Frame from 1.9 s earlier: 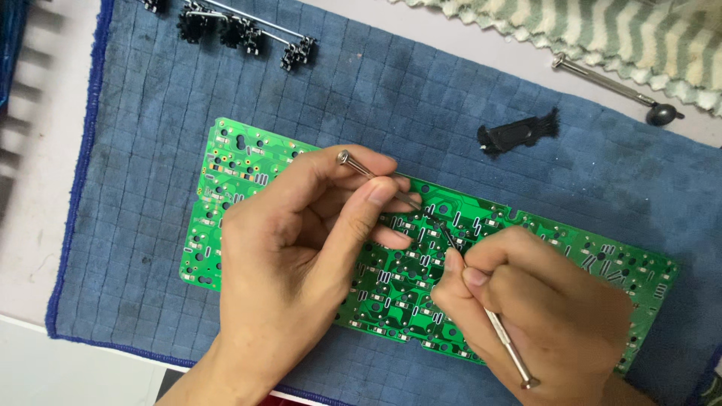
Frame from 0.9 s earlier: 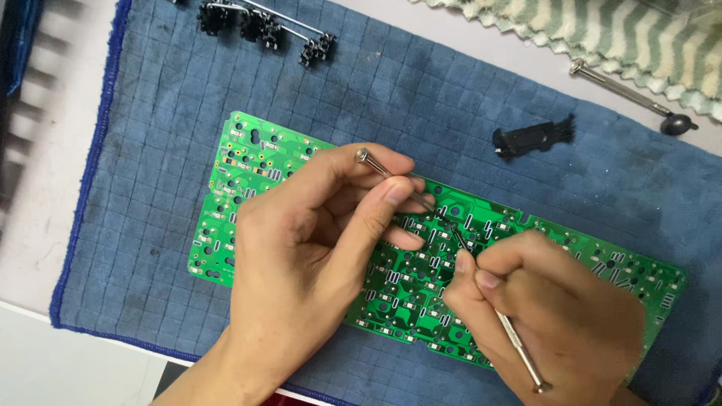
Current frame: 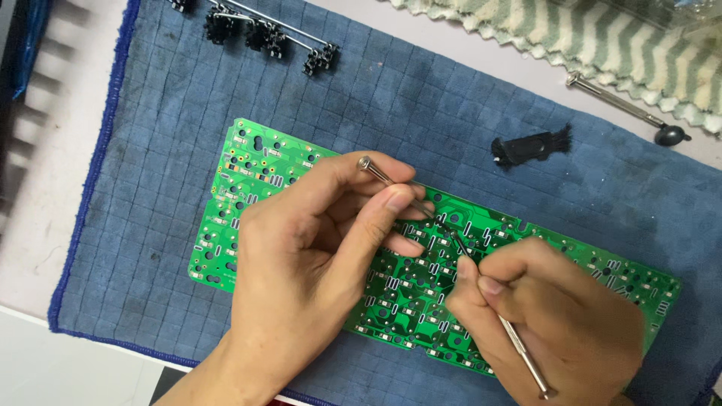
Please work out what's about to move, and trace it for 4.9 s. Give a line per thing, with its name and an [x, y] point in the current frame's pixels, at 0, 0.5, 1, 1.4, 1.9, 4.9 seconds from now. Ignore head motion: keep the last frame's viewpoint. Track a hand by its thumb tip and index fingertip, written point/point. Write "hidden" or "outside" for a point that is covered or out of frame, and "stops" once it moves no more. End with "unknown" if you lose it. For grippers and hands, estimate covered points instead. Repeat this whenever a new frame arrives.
silver precision screwdriver: [502, 317] [504, 316] [503, 315] [503, 315] [504, 318] outside
small frayed black strip: [531, 147] [531, 147] [531, 147] [531, 147] [531, 147] [559, 168]
right hand: [464, 267]/[494, 315] [465, 265]/[497, 314] [463, 268]/[499, 314] [465, 268]/[497, 319] [465, 271]/[505, 314] [582, 187]/[697, 271]

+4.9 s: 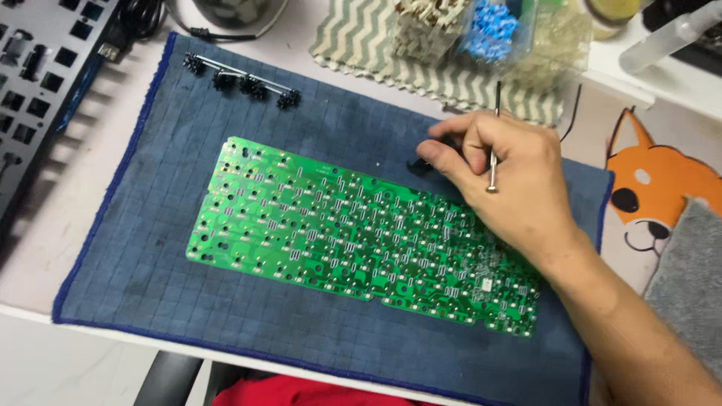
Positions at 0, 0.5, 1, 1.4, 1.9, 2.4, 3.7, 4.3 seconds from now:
silver precision screwdriver: [495, 141] [520, 204] [456, 227] [439, 232] [428, 232] [427, 231] [430, 238] [429, 239]
right hand: [431, 150]/[487, 180] [500, 184]/[486, 172] [418, 225]/[446, 222] [399, 231]/[441, 234] [397, 235]/[431, 230] [393, 238]/[439, 225] stops

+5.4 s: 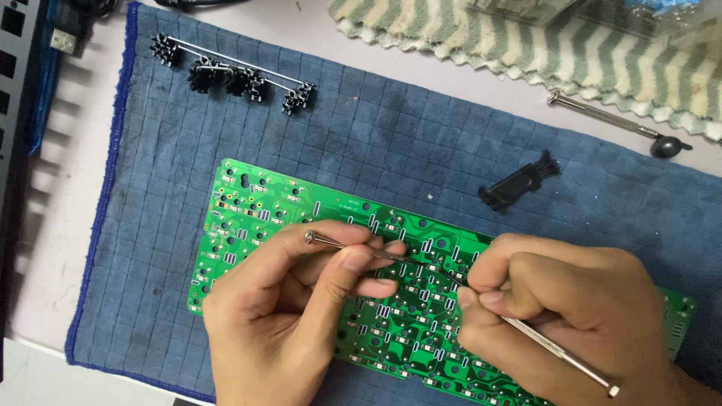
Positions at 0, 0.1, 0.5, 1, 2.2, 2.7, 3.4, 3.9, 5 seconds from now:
green keyboard circuit board: [441, 304] [441, 304] [441, 304] [441, 304] [441, 304] [445, 306] [515, 327] [504, 321] [504, 321]
small silver precision screwdriver: [364, 250] [365, 251] [367, 252] [366, 251] [194, 248] [163, 254] [257, 307] [412, 359] [418, 298]
silver precision screwdriver: [522, 326] [518, 324] [521, 327] [522, 326] outside outside outside outside [685, 372]
left hand: [363, 256]/[369, 255] [364, 256]/[370, 257] [365, 257]/[370, 259] [364, 255]/[370, 252] [127, 246]/[196, 225] [78, 271]/[155, 226] [191, 320]/[257, 279] [386, 370]/[413, 338] [408, 311]/[418, 291]
right hand: [465, 305]/[548, 327] [461, 305]/[542, 323] [461, 306]/[531, 325] [461, 304]/[527, 323] outside outside outside [607, 313]/[667, 330] [572, 313]/[678, 374]

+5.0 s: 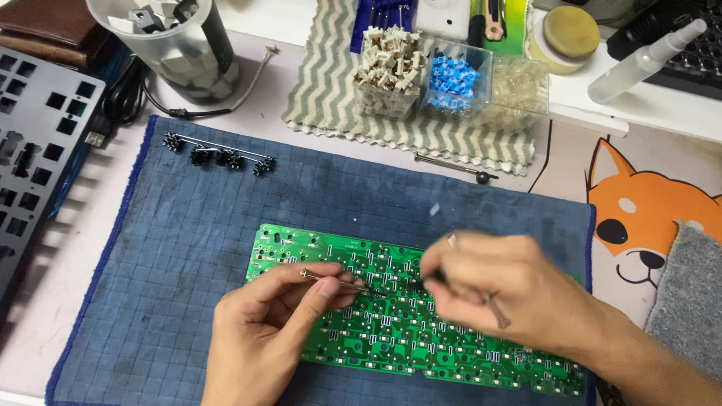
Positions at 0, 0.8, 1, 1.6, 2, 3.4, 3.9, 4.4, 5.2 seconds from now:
small silver precision screwdriver: [341, 283] [343, 285] [343, 286] [335, 275] [349, 250] stops
silver precision screwdriver: [483, 289] [526, 217] [503, 227] [509, 246] [474, 296] [446, 310] [440, 316] stops
small frayed black strip: [409, 210] [409, 210] [428, 221] stops
left hand: [334, 291]/[341, 279] [335, 293]/[344, 279] [336, 294]/[344, 280] [330, 282]/[336, 270] [348, 253]/[356, 250] [348, 248]/[357, 245] stops
right hand: [430, 274]/[478, 289] [457, 240]/[518, 258] [449, 248]/[499, 266] [573, 211]/[497, 242] [432, 290]/[458, 284] [410, 293]/[443, 306] [403, 294]/[439, 308] [408, 299]/[445, 309] [408, 297]/[444, 310]

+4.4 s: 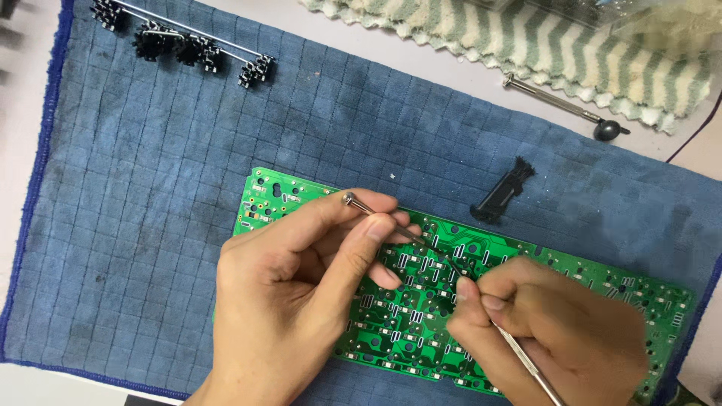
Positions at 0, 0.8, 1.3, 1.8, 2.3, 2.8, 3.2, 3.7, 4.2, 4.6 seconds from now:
silver precision screwdriver: [508, 337] [508, 332] [510, 331] [508, 335] [512, 336] [510, 339] [508, 339] [508, 337] [563, 334] [597, 309]
right hand: [458, 294]/[520, 332] [459, 291]/[514, 330] [466, 293]/[508, 337] [461, 294]/[519, 334] [458, 286]/[518, 335] [459, 284]/[517, 335] [464, 284]/[512, 336] [462, 288]/[512, 329] [499, 291]/[526, 336] [529, 272]/[563, 277]

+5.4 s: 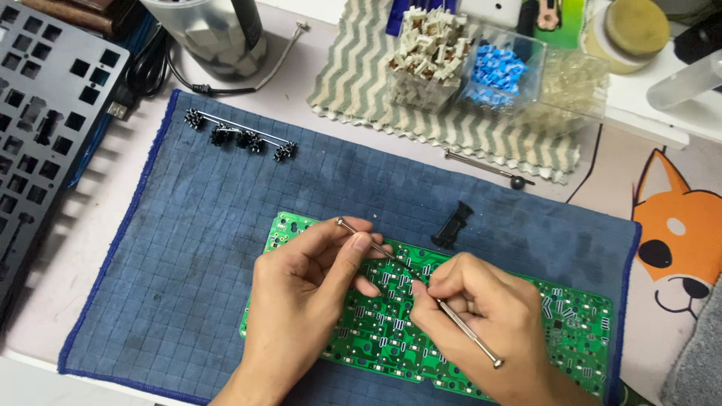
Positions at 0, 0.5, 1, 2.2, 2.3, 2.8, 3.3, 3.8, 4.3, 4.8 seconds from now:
right hand: [416, 291]/[447, 311] [424, 295]/[451, 307] [424, 296]/[462, 314] [418, 290]/[461, 315] [418, 289]/[466, 315] [422, 293]/[463, 314] [422, 294]/[463, 313] [418, 289]/[462, 314] stops

